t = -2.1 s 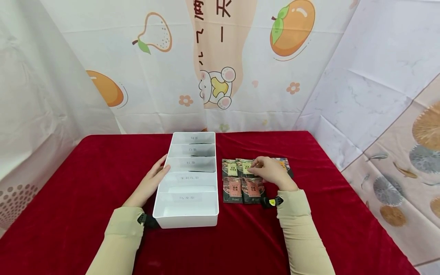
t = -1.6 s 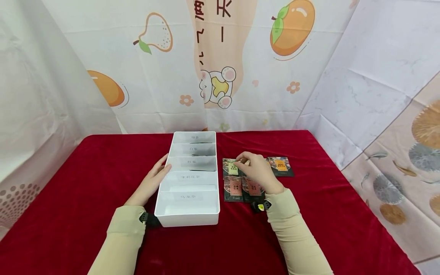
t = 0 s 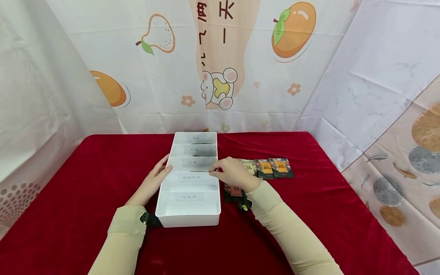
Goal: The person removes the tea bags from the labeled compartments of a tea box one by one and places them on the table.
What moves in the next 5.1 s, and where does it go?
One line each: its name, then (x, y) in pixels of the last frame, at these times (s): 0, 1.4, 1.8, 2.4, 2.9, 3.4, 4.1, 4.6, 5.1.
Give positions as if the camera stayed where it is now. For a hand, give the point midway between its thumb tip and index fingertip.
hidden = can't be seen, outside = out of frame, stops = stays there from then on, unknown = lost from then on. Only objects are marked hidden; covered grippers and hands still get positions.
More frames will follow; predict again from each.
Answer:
dark tea bag with red label: (203, 169) (232, 150) (249, 153) (266, 160) (272, 169) (276, 178) (279, 183) stops
right hand: (207, 175) (239, 136) (255, 138) (270, 147) (276, 157) (280, 166) (283, 174) (278, 178) (277, 179)

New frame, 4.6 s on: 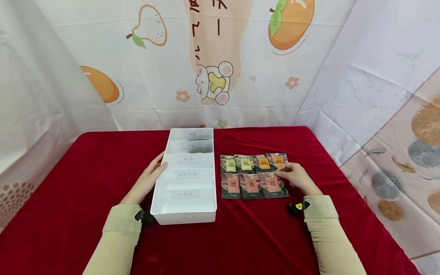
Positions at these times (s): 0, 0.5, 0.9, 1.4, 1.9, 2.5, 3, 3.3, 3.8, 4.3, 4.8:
right hand: (275, 174) (274, 175) (275, 171) (264, 159) (240, 148) (215, 137) (206, 142) (201, 150) (199, 156) (202, 155) (203, 154)

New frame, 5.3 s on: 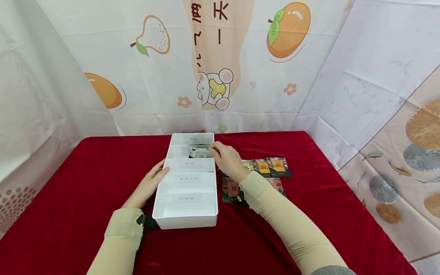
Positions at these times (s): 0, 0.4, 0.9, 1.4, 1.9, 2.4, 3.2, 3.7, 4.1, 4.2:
dark tea bag with white label: (200, 154) (204, 147) (211, 146) (220, 148) (234, 152) (244, 160) (255, 174) (264, 178) (273, 182) (277, 183)
right hand: (207, 151) (213, 143) (221, 138) (231, 138) (246, 143) (256, 151) (262, 161) (271, 166) (280, 170) (283, 171)

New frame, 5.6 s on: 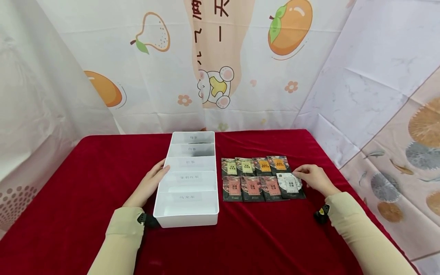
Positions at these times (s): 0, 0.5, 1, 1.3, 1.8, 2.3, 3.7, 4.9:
right hand: (294, 174) (285, 163) (279, 150) (273, 144) (259, 141) (242, 140) (199, 156) (202, 161)

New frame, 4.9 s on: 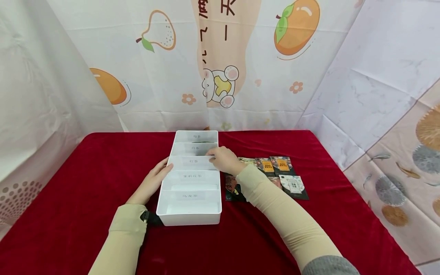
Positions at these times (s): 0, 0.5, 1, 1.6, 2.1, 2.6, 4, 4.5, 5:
dark tea bag with white label: (203, 153) (203, 153) (204, 152) (204, 152) (203, 152) (203, 151) (203, 152) (202, 153) (207, 144)
right hand: (205, 160) (206, 160) (207, 160) (207, 160) (208, 157) (207, 157) (207, 157) (207, 155) (215, 138)

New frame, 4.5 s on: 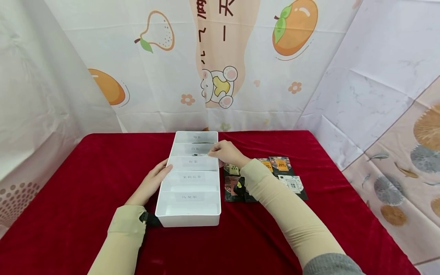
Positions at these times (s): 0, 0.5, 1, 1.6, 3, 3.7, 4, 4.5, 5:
dark tea bag with white label: (201, 154) (206, 145) (216, 141) (225, 160) (241, 211) stops
right hand: (206, 156) (214, 138) (225, 133) (232, 148) (241, 196) (243, 200) (244, 200) (243, 197) (237, 179)

